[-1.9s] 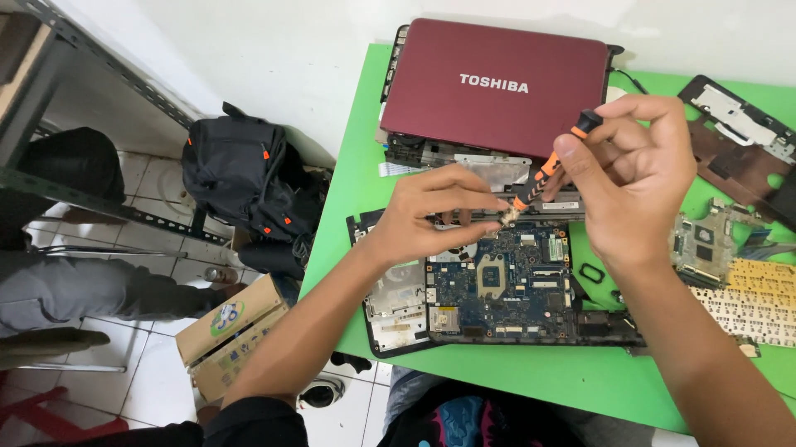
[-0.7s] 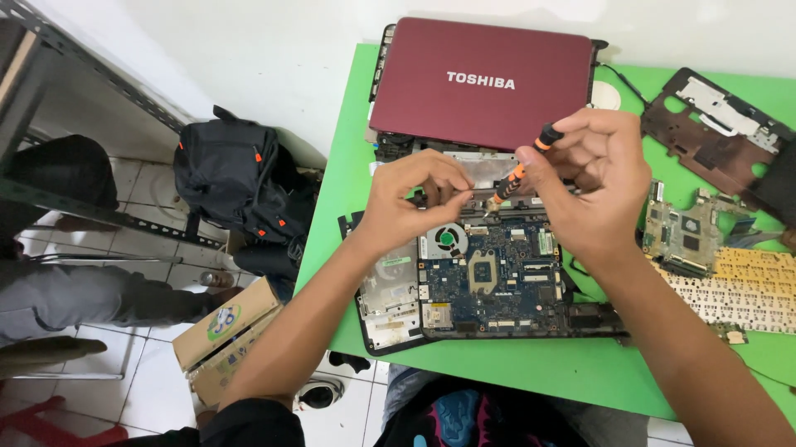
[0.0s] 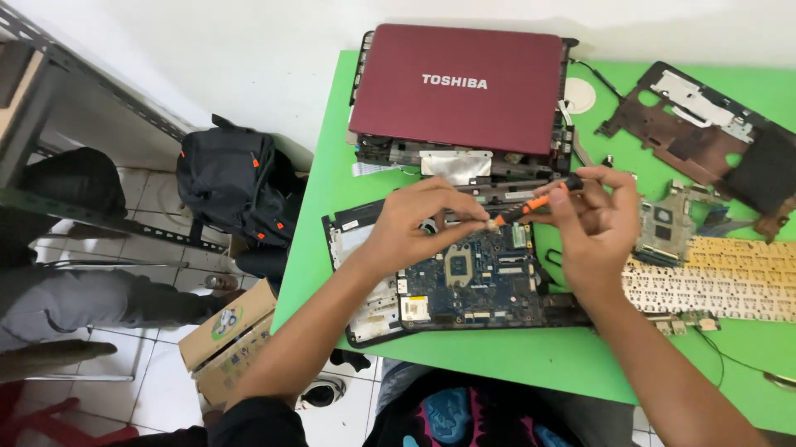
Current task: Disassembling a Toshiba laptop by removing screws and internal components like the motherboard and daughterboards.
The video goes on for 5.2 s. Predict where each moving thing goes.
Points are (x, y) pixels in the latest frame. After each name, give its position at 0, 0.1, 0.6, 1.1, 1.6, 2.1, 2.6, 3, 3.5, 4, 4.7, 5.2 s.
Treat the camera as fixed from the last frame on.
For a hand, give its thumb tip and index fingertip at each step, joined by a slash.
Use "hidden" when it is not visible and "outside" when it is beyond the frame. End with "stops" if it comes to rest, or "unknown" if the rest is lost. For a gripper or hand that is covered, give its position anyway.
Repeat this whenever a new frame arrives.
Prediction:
orange and black screwdriver: (532, 205) (532, 206) (537, 204) (579, 189) (598, 197) (618, 187) (597, 188) (593, 190) (591, 191) stops
left hand: (481, 219)/(486, 205) (483, 225)/(491, 210) (483, 223)/(493, 210) (469, 207)/(478, 200) (466, 217)/(472, 205) (477, 295)/(497, 229) (437, 305)/(484, 259) (451, 306)/(495, 288) (512, 316)/(535, 302) (515, 271)/(549, 280) (525, 269)/(548, 271) (515, 245)/(528, 238)
right hand: (562, 193)/(587, 173) (560, 195)/(583, 175) (564, 193)/(588, 172) (608, 177)/(637, 165) (609, 165)/(644, 153) (645, 156)/(652, 160) (620, 160)/(624, 160) (614, 160)/(617, 160) (619, 157)/(606, 162) (617, 160)/(608, 164) (610, 166)/(604, 166) (610, 165)/(608, 162)

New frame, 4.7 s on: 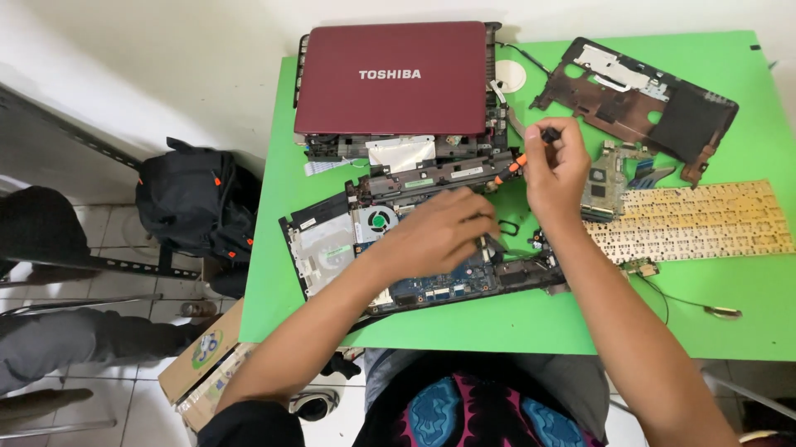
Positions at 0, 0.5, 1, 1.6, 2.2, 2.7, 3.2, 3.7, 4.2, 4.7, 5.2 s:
orange and black screwdriver: (519, 161) (520, 160) (519, 160) (550, 153) (506, 167) (505, 161) (504, 163) stops
left hand: (472, 236)/(492, 235) (459, 214)/(469, 206) (460, 217)/(465, 209) (453, 204)/(465, 180) (460, 207)/(463, 186) (459, 202)/(461, 181) (455, 202)/(456, 184) (457, 203)/(461, 184) stops
right hand: (537, 130)/(533, 132) (536, 129)/(535, 127) (534, 128)/(533, 130) (576, 123)/(570, 126) (539, 135)/(525, 142) (521, 147)/(507, 143) (521, 148)/(506, 145) (520, 152)/(503, 148) (517, 150)/(502, 147) (517, 155)/(510, 154) (511, 154)/(511, 155)

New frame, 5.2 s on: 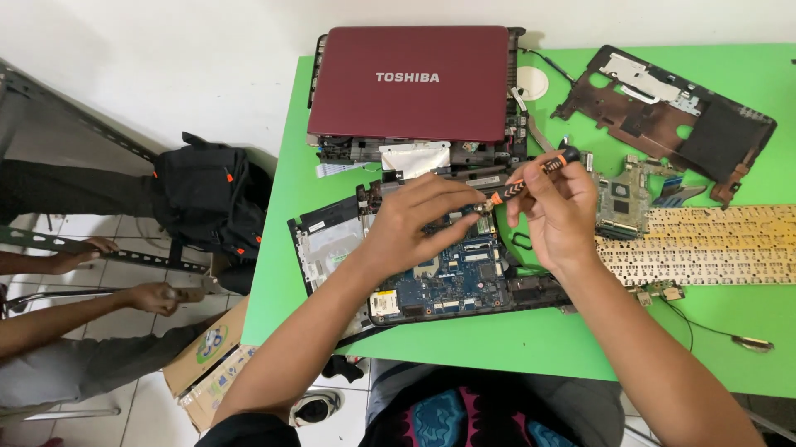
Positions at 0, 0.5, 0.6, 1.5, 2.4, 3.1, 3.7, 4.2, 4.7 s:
orange and black screwdriver: (527, 181) (530, 184) (529, 185) (517, 182) (511, 183) (508, 182) (512, 182) stops
left hand: (478, 216)/(485, 200) (473, 215)/(478, 211) (474, 217)/(478, 210) (473, 203)/(483, 194) (470, 210)/(468, 186) (463, 208)/(467, 183) (465, 210)/(468, 188) (458, 204)/(460, 177) (458, 206)/(463, 180)
right hand: (535, 167)/(534, 168) (531, 175)/(533, 172) (530, 175)/(532, 173) (523, 172)/(514, 171) (525, 172)/(514, 170) (521, 173)/(512, 171) (525, 173)/(515, 169) (536, 169)/(531, 160) (547, 166)/(532, 163)

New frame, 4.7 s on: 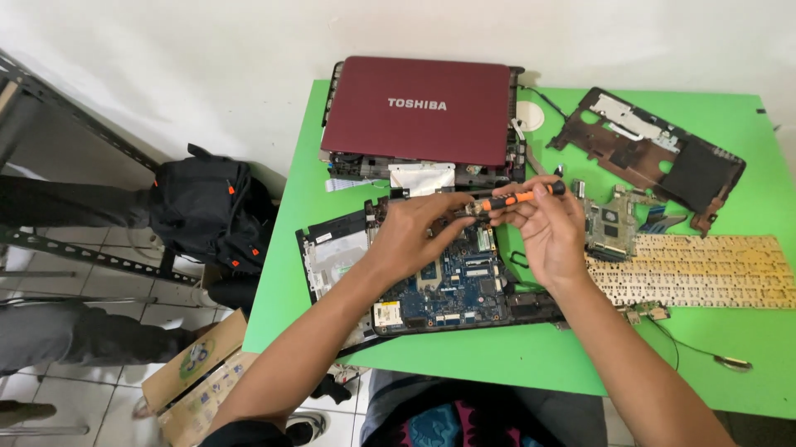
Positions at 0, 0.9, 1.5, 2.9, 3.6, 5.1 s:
orange and black screwdriver: (516, 199) (516, 197) (515, 201) (513, 202) (514, 200) (663, 164)
left hand: (465, 220)/(471, 196) (463, 214)/(471, 196) (467, 220)/(471, 199) (469, 224)/(469, 197) (471, 226)/(469, 206) (437, 221)/(458, 202)
right hand: (546, 187)/(532, 185) (540, 188)/(527, 190) (541, 188)/(526, 189) (536, 189)/(520, 193) (531, 193)/(522, 189) (671, 165)/(660, 139)

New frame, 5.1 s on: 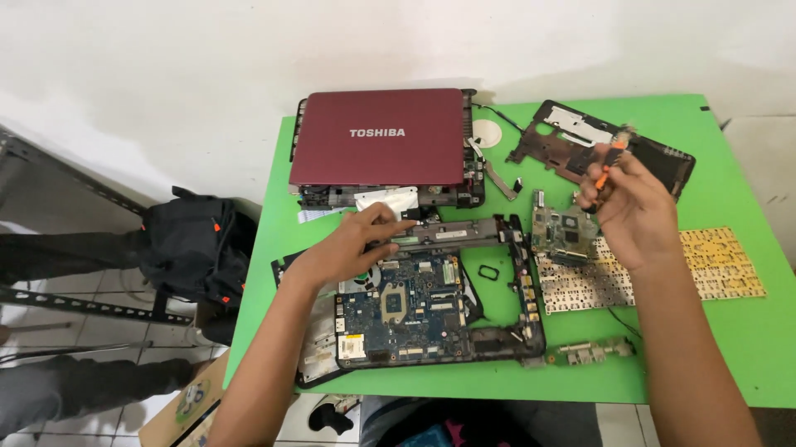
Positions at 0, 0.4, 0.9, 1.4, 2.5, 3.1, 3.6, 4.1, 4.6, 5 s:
orange and black screwdriver: (607, 171) (568, 188) (555, 196) (558, 195) (551, 194) (552, 194) (554, 195) (624, 173) (683, 161) (655, 167)
red Toshiba laptop screen lid: (378, 137) (378, 137) (375, 137) (365, 109) (366, 65) (360, 49) (388, 35) (567, 99) (574, 148) (559, 147)
left hand: (395, 246)/(415, 226) (386, 214)/(389, 205) (379, 186)/(405, 152) (364, 120)/(391, 102) (368, 41)/(370, 38) (353, 25)/(357, 17) outside (495, 69)/(504, 78) (495, 157)/(493, 135) (480, 243)/(488, 230)
right hand: (614, 173)/(600, 148) (571, 189)/(555, 169) (555, 195)/(541, 177) (559, 195)/(542, 174) (554, 195)/(536, 178) (555, 197)/(538, 178) (557, 194)/(538, 178) (619, 170)/(618, 149) (658, 169)/(659, 153) (630, 165)/(637, 161)

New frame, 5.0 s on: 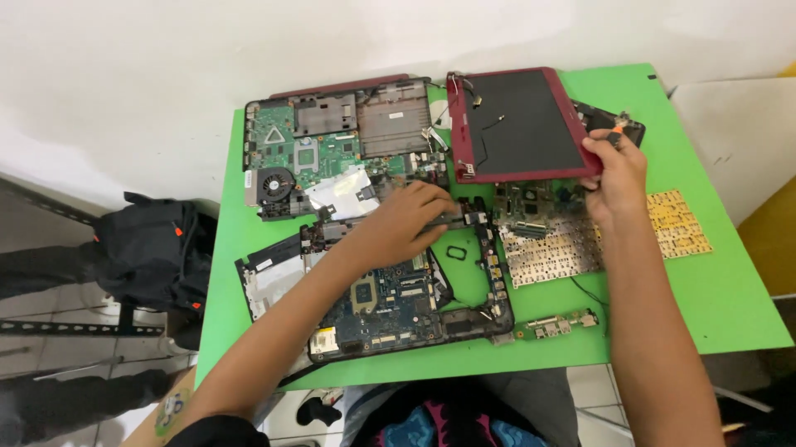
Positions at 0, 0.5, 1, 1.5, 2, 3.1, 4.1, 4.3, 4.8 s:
orange and black screwdriver: (613, 139) (588, 156) (533, 227) (542, 246) (554, 159) (497, 183) (478, 199) (477, 200) (560, 174)
red Toshiba laptop screen lid: (519, 124) (502, 135) stops
small green motherboard: (531, 207) (531, 207) (503, 227) (493, 230) (458, 166) (403, 192) (386, 214) (386, 214) (508, 123)
left hand: (444, 228)/(452, 214) (427, 240)/(434, 228) (420, 242)/(429, 227) (418, 238)/(425, 228) (411, 218)/(401, 161) (390, 192)/(378, 156) (403, 205)/(403, 194) (403, 205)/(404, 191) (384, 203)/(381, 173)
right hand: (590, 139)/(596, 135) (576, 160)/(585, 154) (524, 249)/(532, 217) (550, 248)/(546, 215) (528, 152)/(532, 168) (469, 197)/(474, 189) (452, 221)/(457, 208) (452, 219)/(457, 207) (547, 159)/(553, 155)

